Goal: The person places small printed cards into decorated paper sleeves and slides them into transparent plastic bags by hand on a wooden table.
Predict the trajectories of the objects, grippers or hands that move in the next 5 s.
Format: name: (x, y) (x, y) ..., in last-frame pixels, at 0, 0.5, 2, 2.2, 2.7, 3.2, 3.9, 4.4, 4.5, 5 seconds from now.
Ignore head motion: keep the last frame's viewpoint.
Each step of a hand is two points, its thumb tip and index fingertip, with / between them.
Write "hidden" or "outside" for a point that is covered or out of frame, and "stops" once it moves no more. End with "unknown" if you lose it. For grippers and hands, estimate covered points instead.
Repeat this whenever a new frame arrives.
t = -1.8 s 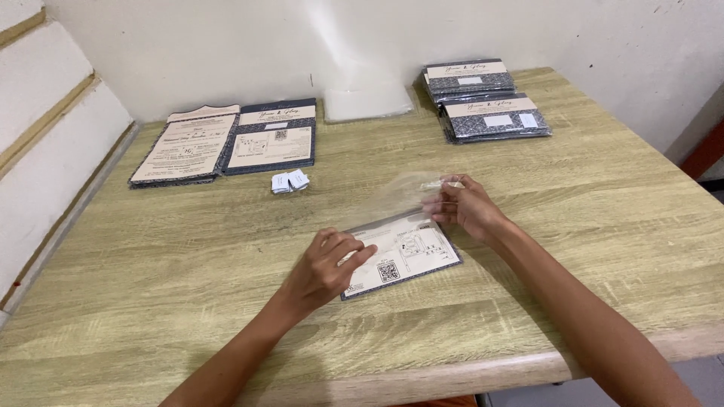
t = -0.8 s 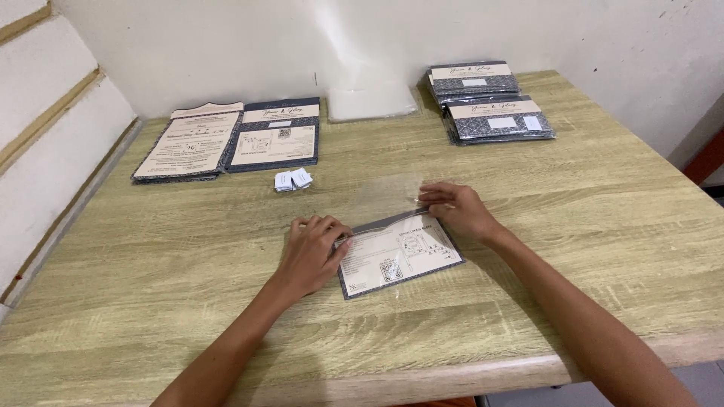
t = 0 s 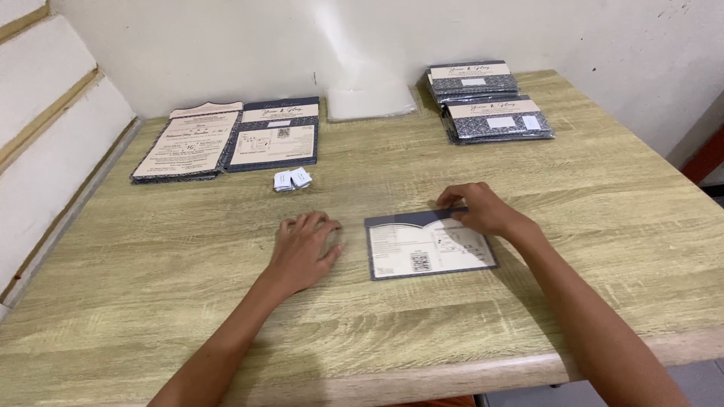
folded navy and cream invitation card: (430, 244) (458, 239) (420, 298) (407, 280) (404, 315) (405, 302) (435, 305) (391, 323) (392, 322) (396, 326)
transparent plastic bag: (360, 230) (353, 227) (342, 218) stops
left hand: (339, 246)/(338, 228) (343, 239)/(348, 227) (381, 260)/(373, 280) (367, 246)/(360, 268) (385, 276)/(371, 295) (380, 265)/(357, 289) (375, 279)/(363, 300) (396, 267)/(373, 294) stops
right hand: (454, 218)/(441, 208) (452, 224)/(446, 202) (398, 256)/(410, 261) (435, 231)/(443, 236) (419, 250)/(423, 251) (408, 236)/(415, 250) (430, 214)/(438, 241) (392, 230)/(409, 264) (392, 244)/(412, 263) (392, 233)/(414, 266)

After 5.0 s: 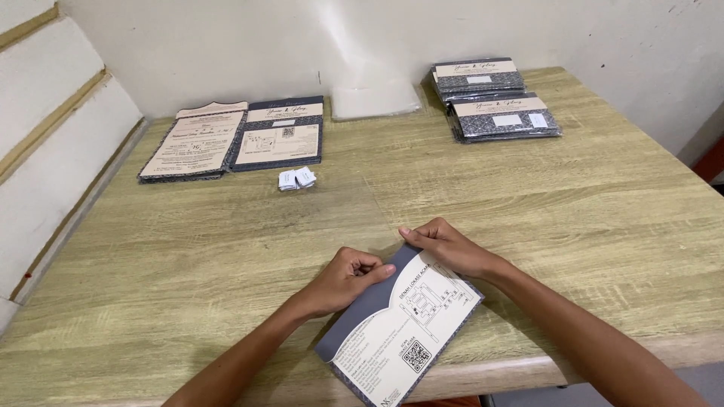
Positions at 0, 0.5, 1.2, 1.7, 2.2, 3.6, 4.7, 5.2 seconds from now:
folded navy and cream invitation card: (398, 326) (410, 313) (419, 287) (455, 191) (470, 202) (464, 206) stops
transparent plastic bag: (346, 217) (346, 217) (346, 217) (346, 217) (346, 217) (360, 215) (381, 193) (388, 199)
left hand: (399, 267)/(377, 293) (395, 270)/(363, 296) (384, 269)/(352, 286) (329, 226)/(332, 236) (344, 261)/(319, 276) (348, 238)/(332, 256) (348, 238)/(321, 211) (339, 218)/(345, 226)
right hand: (395, 232)/(417, 266) (408, 229)/(431, 253) (421, 208)/(445, 237) (479, 173)/(491, 162) (502, 191)/(515, 189) (403, 228)/(415, 208) (408, 218)/(422, 190) (410, 216)/(422, 188)

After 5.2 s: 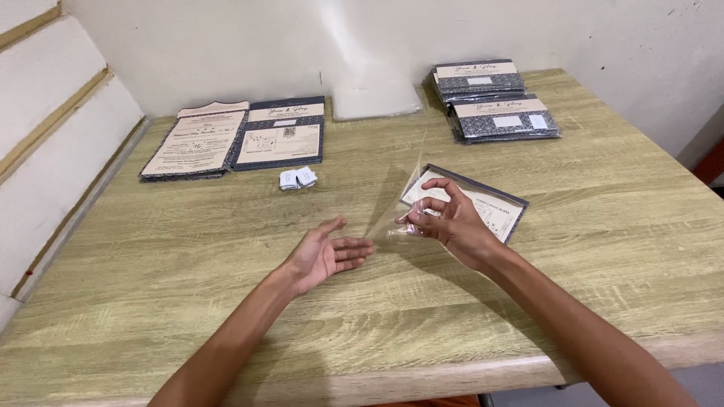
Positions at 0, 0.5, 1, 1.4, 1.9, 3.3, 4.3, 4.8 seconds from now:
transparent plastic bag: (390, 198) (374, 195) (379, 195) (372, 203) (376, 213) (377, 215) stops
left hand: (341, 217)/(347, 226) (343, 230)/(322, 204) (342, 224)/(330, 202) (341, 223)/(321, 199) (342, 226)/(325, 206) (355, 244)/(333, 200) (357, 256)/(342, 202) (355, 264)/(354, 216)
right hand: (412, 216)/(424, 187) (417, 215)/(432, 188) (419, 218)/(432, 189) (416, 214)/(428, 198) (414, 231)/(419, 208) (416, 246)/(423, 215) (421, 247)/(423, 208) (420, 258)/(418, 219)

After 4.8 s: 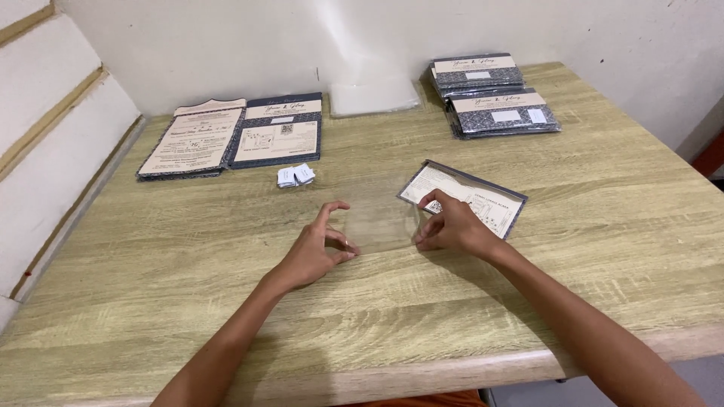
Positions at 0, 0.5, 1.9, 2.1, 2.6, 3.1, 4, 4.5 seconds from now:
folded navy and cream invitation card: (464, 201) (464, 201) (464, 201) (459, 200) (485, 191) (452, 148) (405, 300) (392, 266)
left hand: (353, 261)/(352, 212) (344, 263)/(352, 214) (358, 242)/(359, 231) (357, 240)/(359, 232) (354, 235)/(357, 228) (332, 209)/(344, 208) (371, 242)/(367, 246) (346, 220)/(342, 229)
right hand: (419, 254)/(417, 215) (429, 254)/(418, 215) (437, 191)/(433, 178) (473, 183)/(475, 172) (498, 171)/(511, 173) (487, 159)/(491, 142) (411, 229)/(393, 206) (441, 225)/(444, 240)

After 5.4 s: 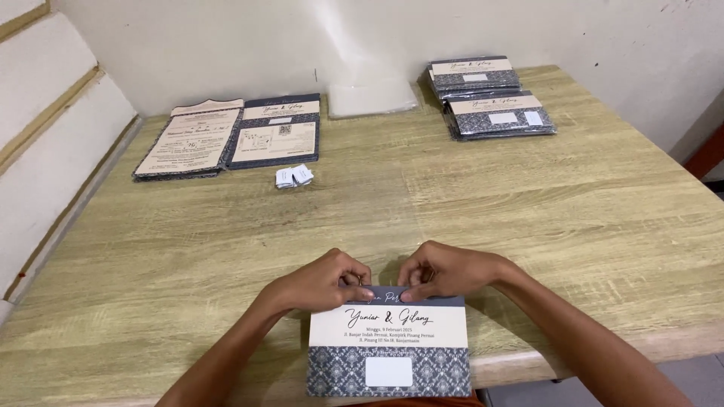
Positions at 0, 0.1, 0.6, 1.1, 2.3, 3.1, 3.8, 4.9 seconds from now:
folded navy and cream invitation card: (388, 339) (392, 338) (483, 248) (476, 243) (430, 287) (423, 304) (412, 308) (402, 299)
left hand: (372, 295)/(361, 300) (378, 290)/(364, 297) (365, 243)/(372, 239) (368, 244)/(371, 235) (365, 244)/(366, 242) (367, 248)/(368, 246) (356, 247)/(363, 240) (352, 248)/(365, 240)
right hand: (402, 301)/(409, 300) (403, 302)/(408, 302) (476, 215)/(463, 225) (471, 213)/(457, 225) (449, 251)/(436, 253) (440, 328)/(416, 287) (445, 395)/(374, 312) (399, 379)/(374, 294)

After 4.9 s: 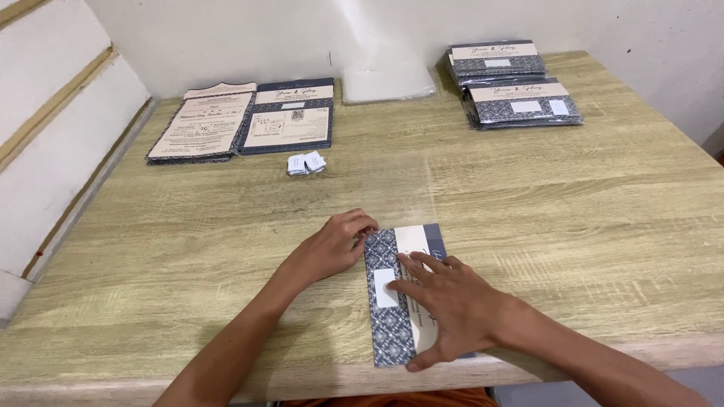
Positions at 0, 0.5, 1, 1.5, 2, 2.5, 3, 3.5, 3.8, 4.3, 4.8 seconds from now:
folded navy and cream invitation card: (415, 292) (407, 261) (399, 240) (395, 221) (393, 207) (392, 200) stops
left hand: (365, 238)/(379, 230) (371, 238)/(379, 226) (360, 215)/(356, 209) (361, 218)/(355, 211) (361, 217)/(355, 211) (361, 219)/(356, 211) (362, 219)/(356, 211) (363, 221)/(356, 211) (380, 235)/(368, 202) (377, 235)/(368, 208) (375, 231)/(367, 207)
right hand: (410, 373)/(386, 286) (395, 334)/(392, 272) (392, 303)/(396, 263) (400, 274)/(403, 251) (396, 257)/(402, 238) (395, 244)/(402, 233) (397, 242)/(405, 230) (396, 240)/(408, 229) (396, 241)/(404, 221) (431, 210)/(439, 199) (438, 221)/(441, 218)

